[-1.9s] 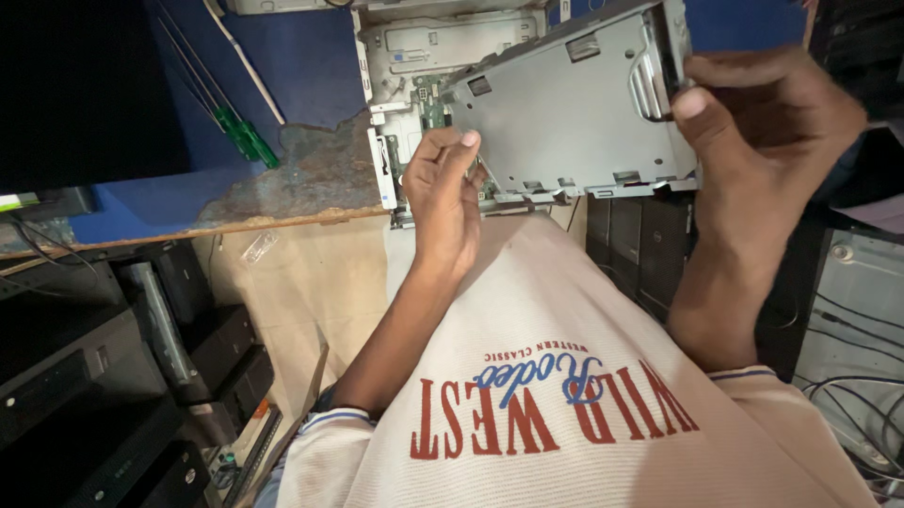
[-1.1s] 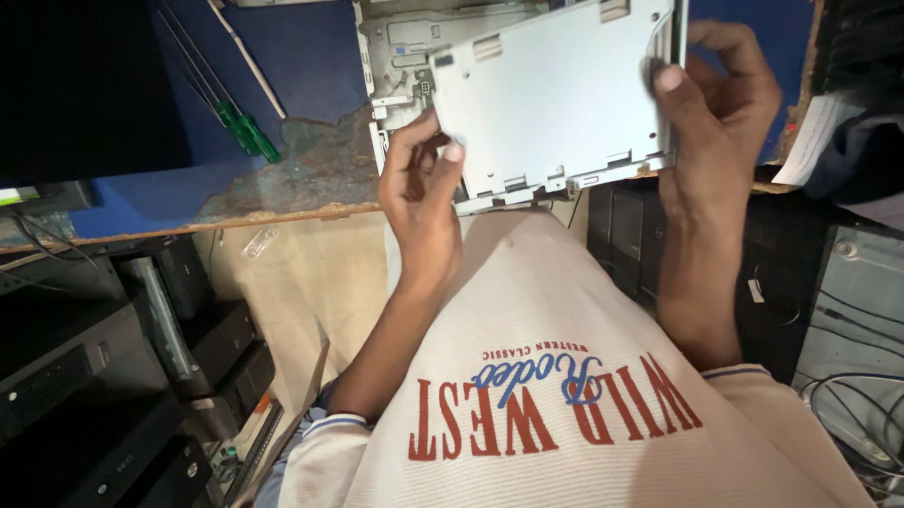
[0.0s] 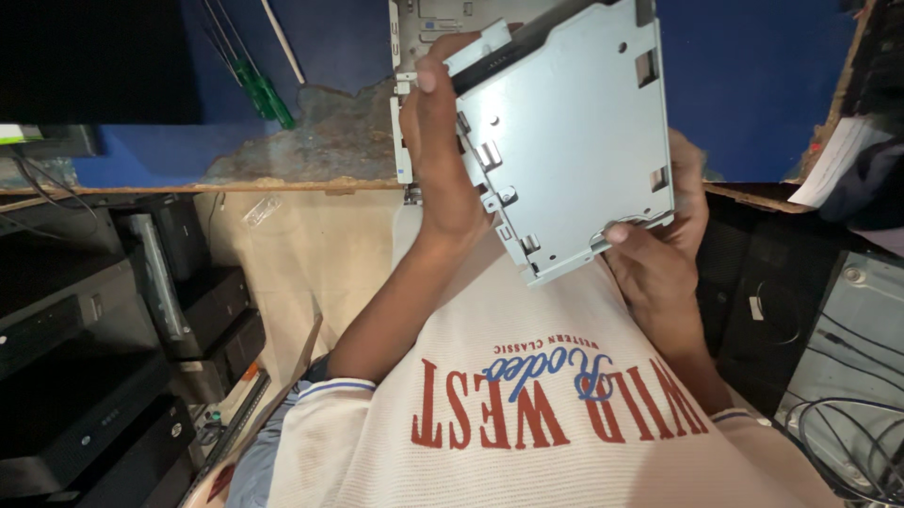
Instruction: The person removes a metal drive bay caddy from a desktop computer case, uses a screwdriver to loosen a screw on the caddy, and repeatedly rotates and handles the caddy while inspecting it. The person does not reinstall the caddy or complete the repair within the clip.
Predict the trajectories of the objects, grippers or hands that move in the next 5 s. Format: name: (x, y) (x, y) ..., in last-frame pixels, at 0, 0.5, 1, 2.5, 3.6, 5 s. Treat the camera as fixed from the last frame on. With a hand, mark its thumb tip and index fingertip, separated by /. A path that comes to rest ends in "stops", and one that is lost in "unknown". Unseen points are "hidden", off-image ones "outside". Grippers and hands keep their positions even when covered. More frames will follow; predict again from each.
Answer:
silver metal drive bay caddy: (561, 138) (563, 135) (561, 146) (538, 136) (532, 117) (584, 138)
left hand: (422, 70)/(499, 59) (426, 75)/(494, 65) (478, 86)/(503, 69) (476, 139)/(449, 76) (466, 138)/(419, 71) (489, 156)/(470, 170)
right hand: (610, 228)/(645, 135) (610, 214)/(652, 153) (653, 210)/(642, 176) (614, 201)/(616, 152) (600, 181)/(645, 115) (658, 108)/(673, 63)

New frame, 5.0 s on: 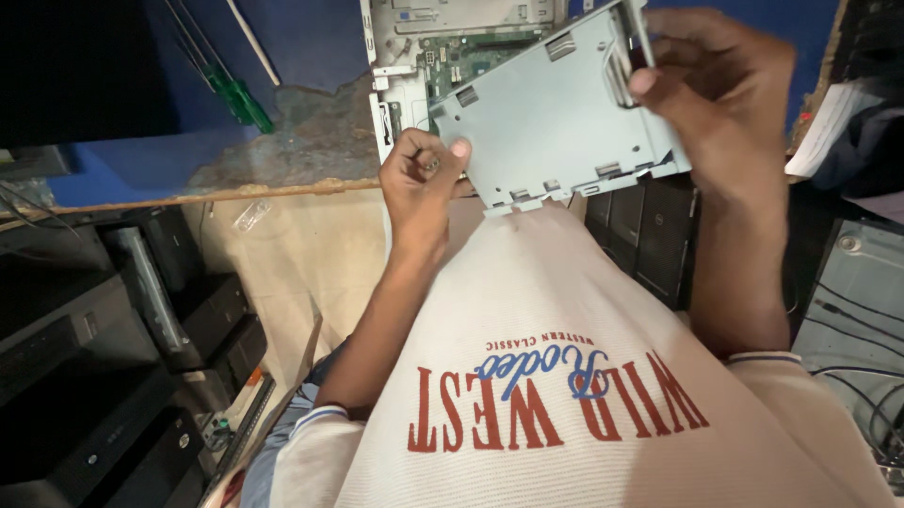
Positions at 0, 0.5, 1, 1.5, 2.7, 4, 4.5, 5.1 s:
silver metal drive bay caddy: (557, 116) (556, 104) (513, 94) (516, 97) (545, 94) (558, 86) (483, 88) (556, 127)
left hand: (463, 142)/(445, 158) (439, 126)/(430, 110) (458, 123)/(420, 78) (463, 125)/(426, 67) (464, 125)/(433, 53) (493, 118)/outside (331, 80)/(311, 28) (452, 114)/(467, 76)
right hand: (629, 77)/(640, 29) (632, 78)/(635, 46) (570, 137)/(601, 72) (558, 140)/(576, 95) (581, 198)/(604, 104) (674, 138)/(579, 115) (578, 173)/(589, 97) (632, 143)/(700, 34)

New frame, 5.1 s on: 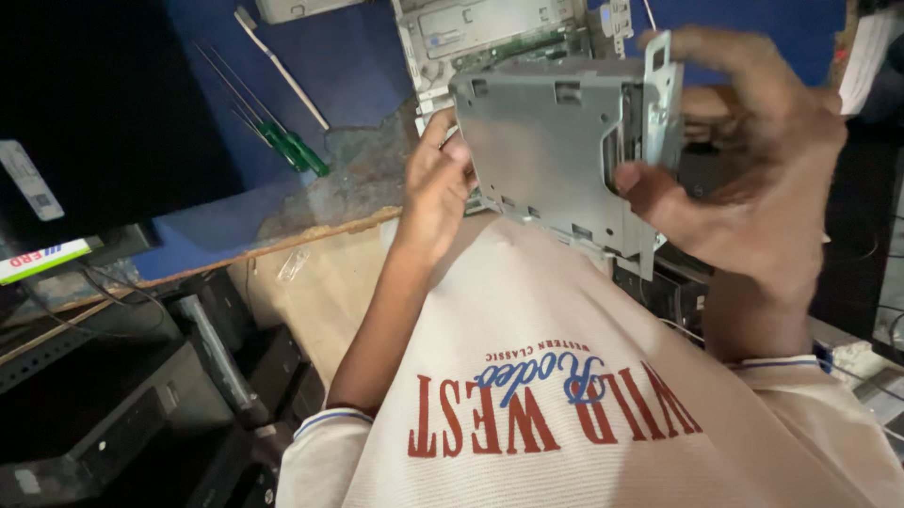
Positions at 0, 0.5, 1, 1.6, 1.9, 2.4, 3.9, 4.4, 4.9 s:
silver metal drive bay caddy: (558, 148) (565, 134) (559, 133) (544, 137) (524, 149) (518, 156) (489, 158) (506, 156) (533, 140)
left hand: (462, 152)/(472, 113) (478, 168)/(458, 134) (486, 159)/(463, 141) (475, 152)/(459, 132) (481, 153)/(465, 137) (472, 159)/(450, 139) (444, 136)/(422, 146) (478, 150)/(434, 157) (493, 164)/(449, 144)
right hand: (628, 154)/(666, 50) (673, 95)/(684, 19) (655, 89)/(657, 40) (634, 101)/(641, 62) (595, 118)/(595, 89) (587, 118)/(581, 100) (558, 126)/(554, 106) (570, 127)/(566, 118) (612, 151)/(627, 122)

